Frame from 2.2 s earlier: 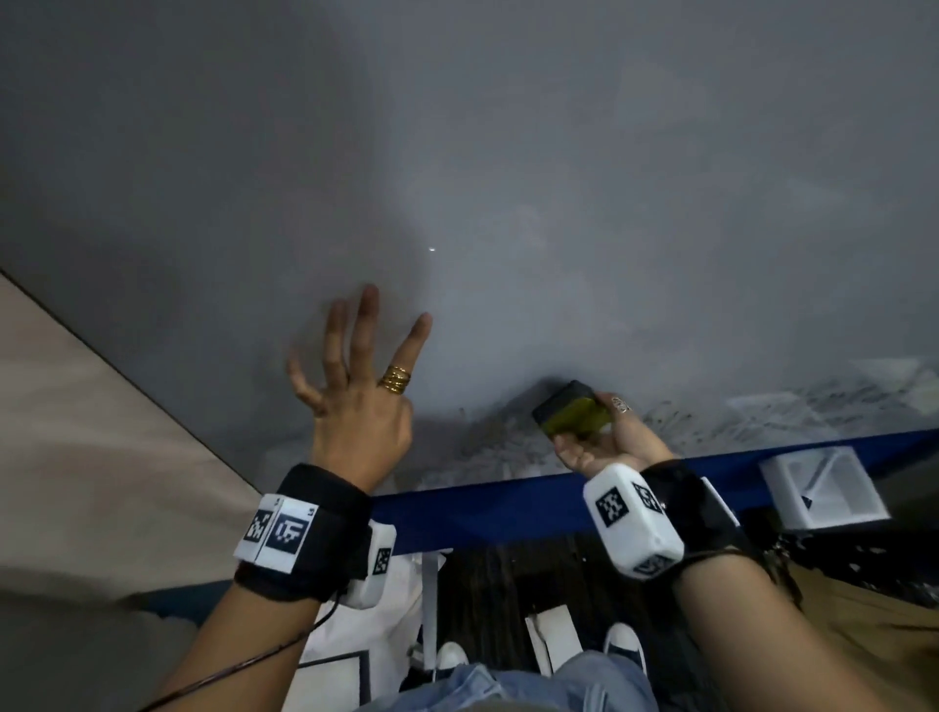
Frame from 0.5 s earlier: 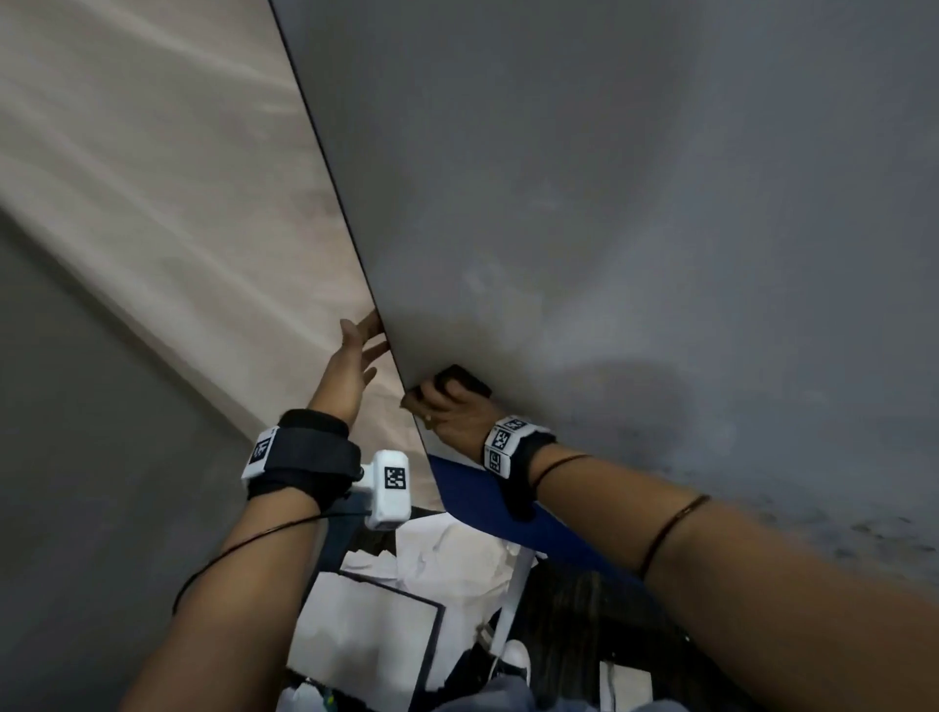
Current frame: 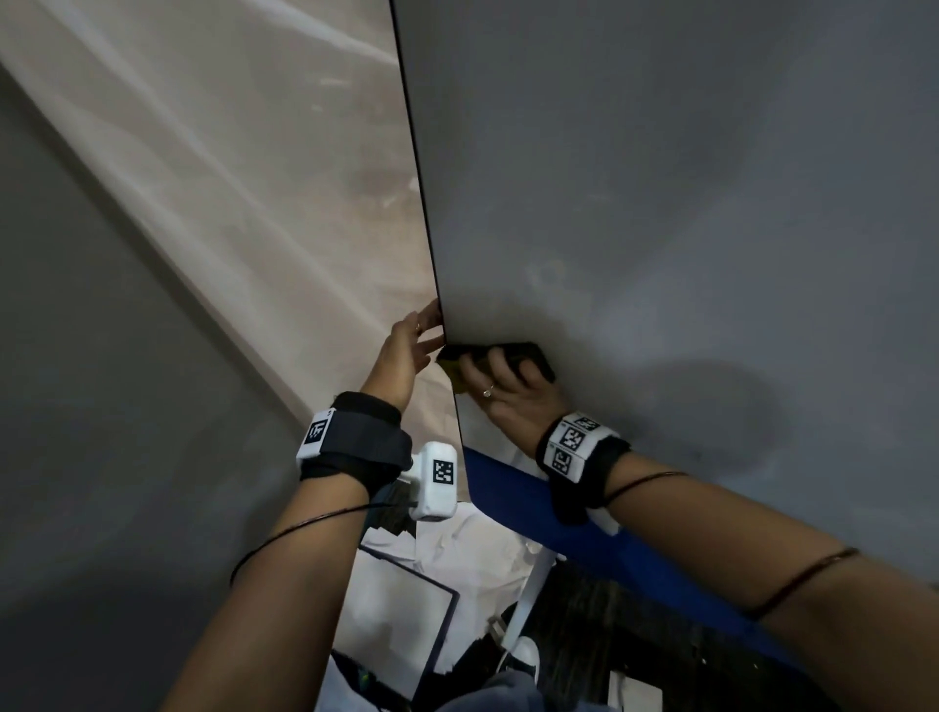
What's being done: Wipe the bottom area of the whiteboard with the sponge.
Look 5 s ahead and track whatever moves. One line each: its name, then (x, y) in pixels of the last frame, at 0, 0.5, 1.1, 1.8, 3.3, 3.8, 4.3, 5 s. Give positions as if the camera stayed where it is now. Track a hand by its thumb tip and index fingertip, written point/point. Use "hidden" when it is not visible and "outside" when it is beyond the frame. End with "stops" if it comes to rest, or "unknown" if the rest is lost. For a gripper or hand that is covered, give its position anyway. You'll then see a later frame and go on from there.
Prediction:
yellow and black sponge: (494, 363) (602, 420) (676, 443) (851, 506) (854, 542) (864, 545) outside outside
left hand: (408, 314)/(443, 296) (448, 332)/(453, 295) (508, 377)/(480, 306) (623, 421)/(747, 379) (843, 481)/outside (916, 543)/outside outside outside
right hand: (500, 381)/(478, 361) (603, 463)/(554, 415) (671, 461)/(643, 417) (851, 516)/(841, 469) (809, 532)/(873, 553) (815, 524)/(838, 547) outside outside

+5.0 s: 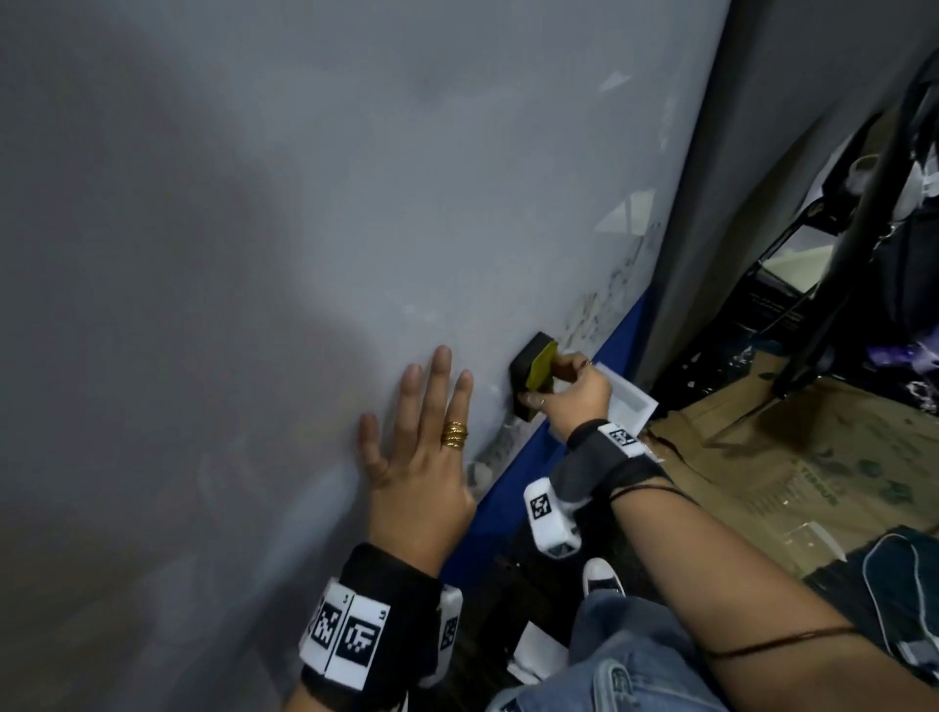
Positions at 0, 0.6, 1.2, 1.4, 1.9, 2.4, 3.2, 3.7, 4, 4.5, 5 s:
yellow and black sponge: (534, 371) (565, 334) (540, 351) (548, 344) (603, 283) (649, 244) (636, 277) (666, 256) (676, 249) (576, 381) (557, 414)
left hand: (445, 463)/(454, 371) (476, 417)/(470, 324) (545, 336)/(505, 272) (594, 311)/(540, 248) (626, 264)/(595, 203) (598, 284)/(599, 212) (593, 286)/(606, 210) (595, 287)/(598, 212) (585, 294)/(599, 219) (560, 327)/(585, 245) (435, 435)/(435, 346)
right hand: (520, 397)/(548, 365) (546, 360)/(576, 331) (525, 380)/(549, 348) (553, 353)/(561, 350) (589, 306)/(611, 280) (635, 260)/(653, 239) (635, 264)/(629, 274) (663, 246)/(652, 255) (669, 247)/(674, 255) (570, 373)/(573, 389) (550, 402)/(547, 420)

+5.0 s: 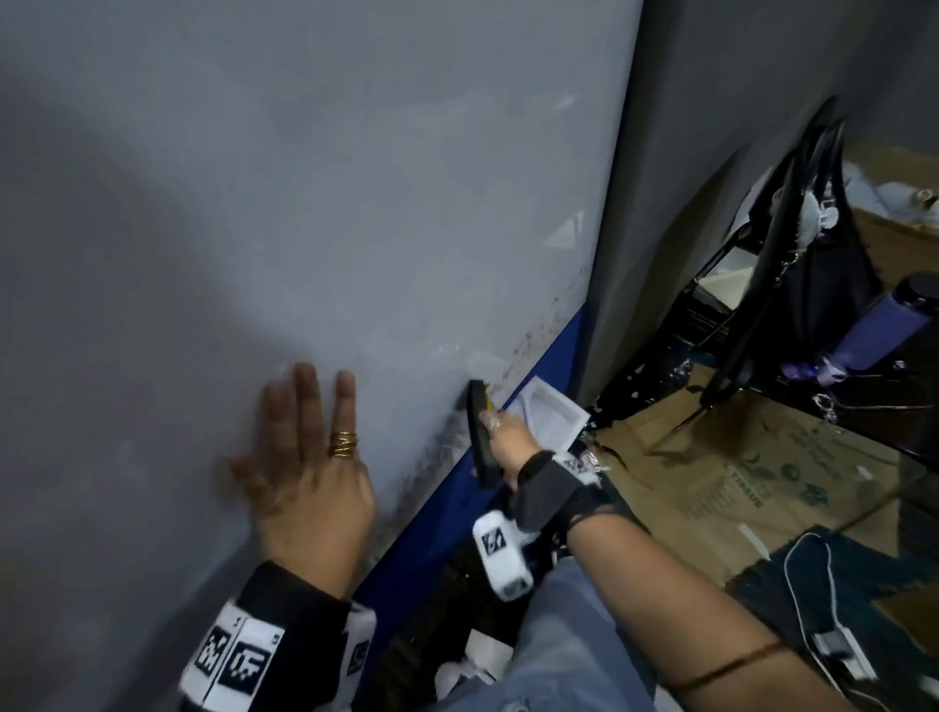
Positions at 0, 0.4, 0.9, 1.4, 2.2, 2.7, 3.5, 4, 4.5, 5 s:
yellow and black sponge: (481, 430) (464, 451) (408, 517) (353, 586) outside outside outside outside outside outside
left hand: (342, 457)/(339, 370) (294, 494)/(292, 427) (276, 543)/(253, 451) outside outside outside outside outside outside outside
right hand: (475, 419)/(471, 436) (468, 438)/(451, 445) (405, 497)/(402, 520) (354, 567)/(340, 588) outside outside outside outside outside outside

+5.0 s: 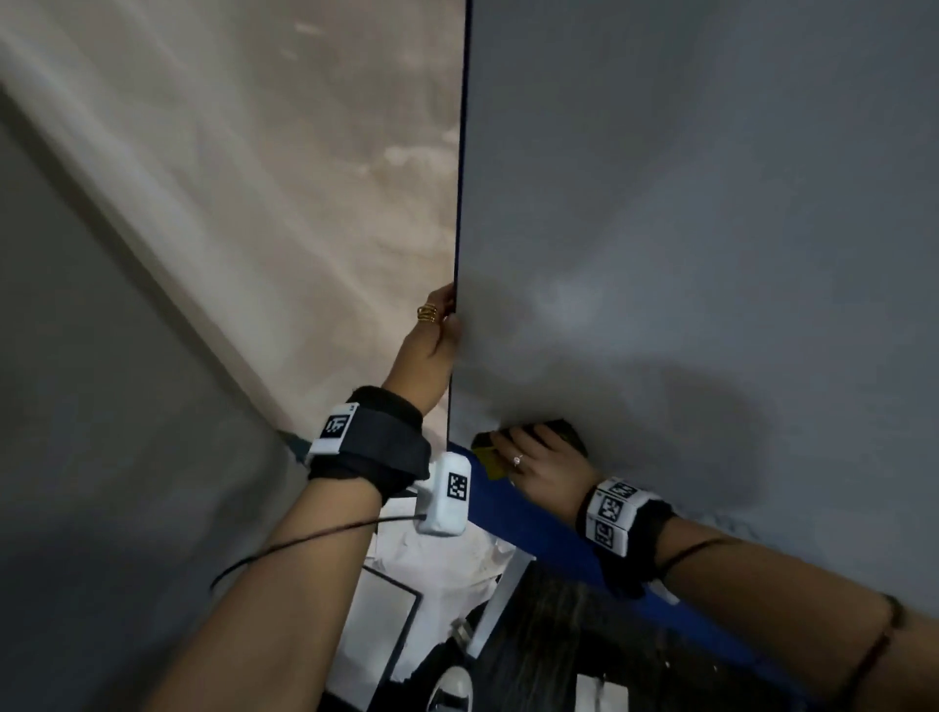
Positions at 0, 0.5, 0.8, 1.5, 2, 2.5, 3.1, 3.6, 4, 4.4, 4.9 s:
yellow and black sponge: (528, 443) (547, 510) (538, 448) (484, 446) (511, 441) (608, 455) (669, 467) (617, 504) (696, 483) (627, 513) (649, 518)
left hand: (458, 311)/(465, 286) (456, 341)/(466, 322) (453, 341)/(462, 323) (454, 343)/(458, 314) (454, 340)/(461, 318) (454, 356)/(455, 318) (520, 430)/(608, 399) (524, 431)/(607, 386) (525, 435)/(612, 392) (529, 443)/(613, 395) (637, 497)/(739, 467)
right hand: (512, 462)/(505, 454) (551, 537)/(528, 511) (535, 467)/(506, 444) (487, 476)/(473, 458) (508, 474)/(486, 452) (612, 470)/(577, 445) (658, 488)/(625, 463) (624, 534)/(594, 513) (674, 491)/(651, 468) (626, 550)/(620, 537) (628, 555)/(614, 527)

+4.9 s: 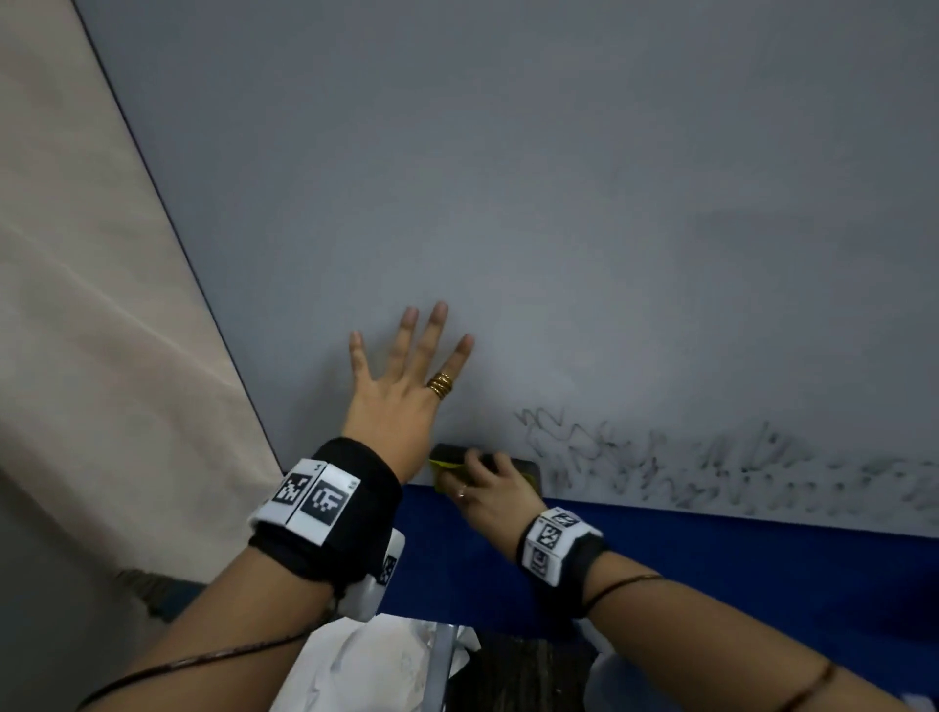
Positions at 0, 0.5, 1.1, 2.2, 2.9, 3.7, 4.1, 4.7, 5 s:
yellow and black sponge: (486, 470) (567, 393) (626, 402) (613, 480) (732, 487) (823, 655) (776, 646) (649, 405) (653, 461)
left hand: (416, 410)/(465, 327) (472, 338)/(553, 247) (471, 363)/(549, 275) (473, 374)/(547, 292) (580, 447)/(596, 432) (816, 572)/(832, 609) (786, 577)/(764, 588) (685, 414)/(720, 379) (669, 462)/(724, 438)
right hand: (475, 517)/(456, 494) (566, 404)/(538, 384) (614, 419)/(582, 403) (624, 513)/(603, 505) (729, 533)/(739, 447) outside/(823, 613) (897, 708)/(841, 634) (821, 326)/(798, 264) (804, 316)/(798, 260)

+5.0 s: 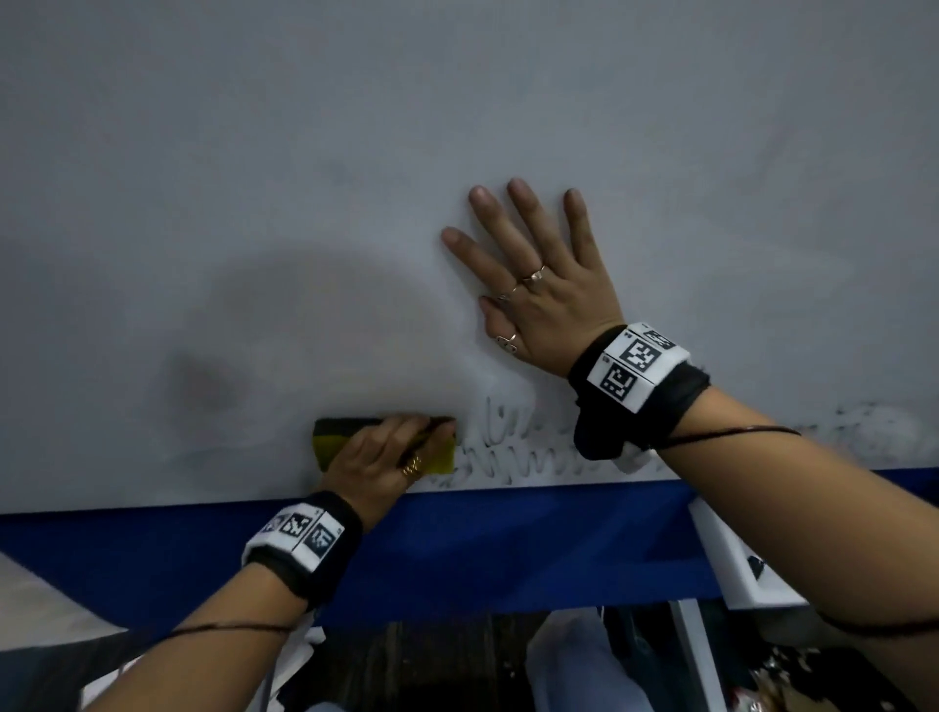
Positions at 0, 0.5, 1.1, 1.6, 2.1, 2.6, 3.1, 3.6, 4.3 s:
yellow and black sponge: (384, 445) (419, 411) (503, 469) (530, 380) (574, 393) (581, 473) (612, 481) (635, 365) (703, 501)
left hand: (415, 441)/(444, 414) (454, 414)/(489, 388) (528, 472)/(569, 453) (569, 380)/(607, 353) (609, 404)/(650, 376) (605, 488)/(643, 465) (626, 502)/(671, 456) (674, 374)/(729, 337) (669, 588)/(833, 458)
right hand: (485, 281)/(458, 219) (507, 270)/(471, 211) (589, 246)/(558, 184) (734, 302)/(744, 239) (725, 297)/(728, 236) (729, 302)/(730, 240) (755, 318)/(732, 244) (799, 479)/(788, 433) (715, 589)/(748, 504)

